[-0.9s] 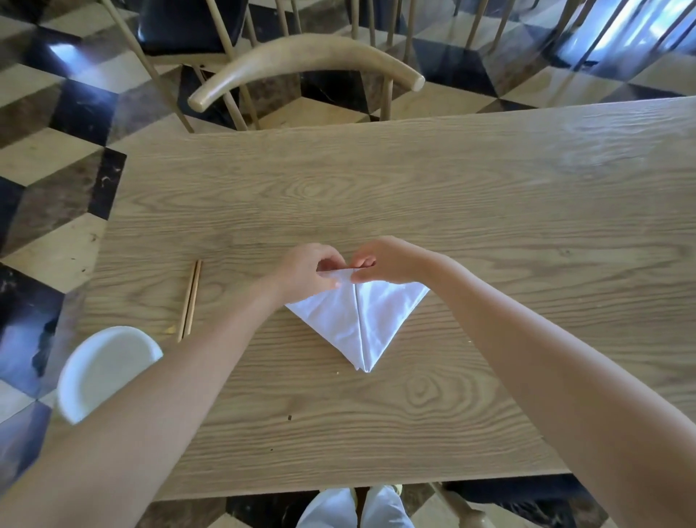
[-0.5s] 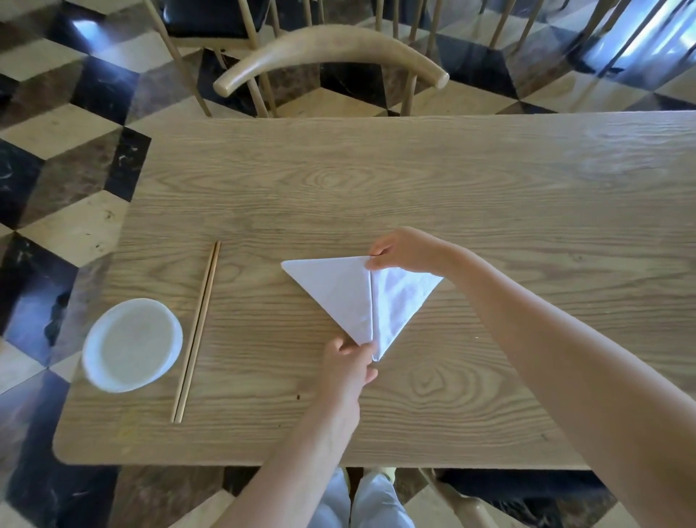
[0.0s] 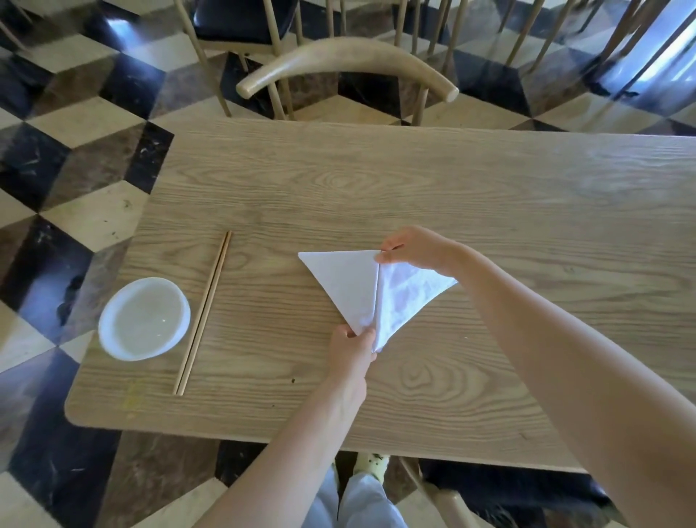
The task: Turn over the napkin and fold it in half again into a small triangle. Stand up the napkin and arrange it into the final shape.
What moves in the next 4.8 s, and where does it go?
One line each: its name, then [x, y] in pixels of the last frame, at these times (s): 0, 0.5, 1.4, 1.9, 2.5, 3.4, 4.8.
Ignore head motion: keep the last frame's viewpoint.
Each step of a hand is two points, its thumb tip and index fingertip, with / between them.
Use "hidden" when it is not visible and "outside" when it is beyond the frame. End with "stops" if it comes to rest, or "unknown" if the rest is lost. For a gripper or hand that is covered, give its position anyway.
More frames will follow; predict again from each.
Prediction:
white cloth napkin: [375, 290] [374, 280] [363, 234] [369, 263] [368, 314] [364, 311] [370, 307]
left hand: [371, 330]/[368, 330] [340, 315]/[339, 309] [298, 227]/[295, 194] [295, 246]/[306, 227] [311, 315]/[321, 292] [296, 300]/[313, 287] [310, 329]/[310, 316]
right hand: [375, 259]/[389, 266] [380, 247]/[378, 248] [401, 211]/[389, 193] [404, 238]/[398, 233] [383, 283]/[381, 280] [403, 368]/[404, 371] [429, 338]/[425, 328]

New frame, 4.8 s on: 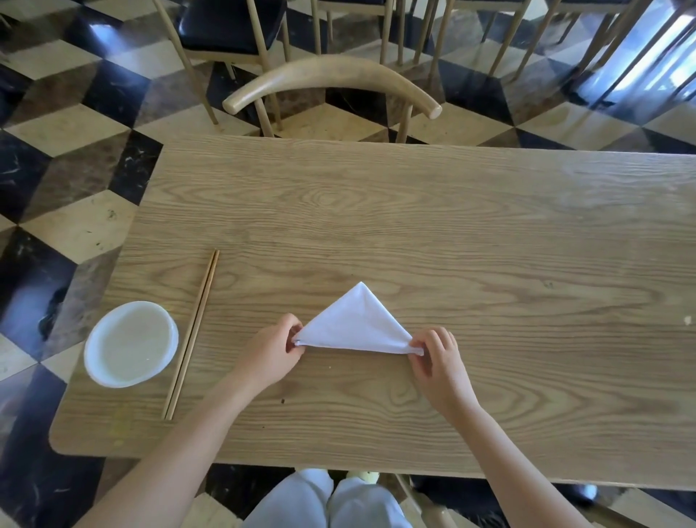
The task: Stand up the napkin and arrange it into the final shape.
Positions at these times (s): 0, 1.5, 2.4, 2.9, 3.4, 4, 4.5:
white cloth napkin: [358, 326] [336, 339] [244, 337] [240, 337] [253, 330] [254, 336] [246, 334]
left hand: [299, 349]/[299, 336] [349, 332]/[339, 329] [242, 382]/[233, 381] [243, 392]/[229, 388] [243, 393]/[227, 387] [239, 397]/[228, 393] [243, 398]/[228, 396]
right hand: [416, 355]/[412, 345] [377, 321]/[377, 323] [256, 294]/[258, 290] [261, 300]/[250, 290] [290, 296]/[291, 293] [247, 280]/[247, 287] [230, 264]/[229, 276]

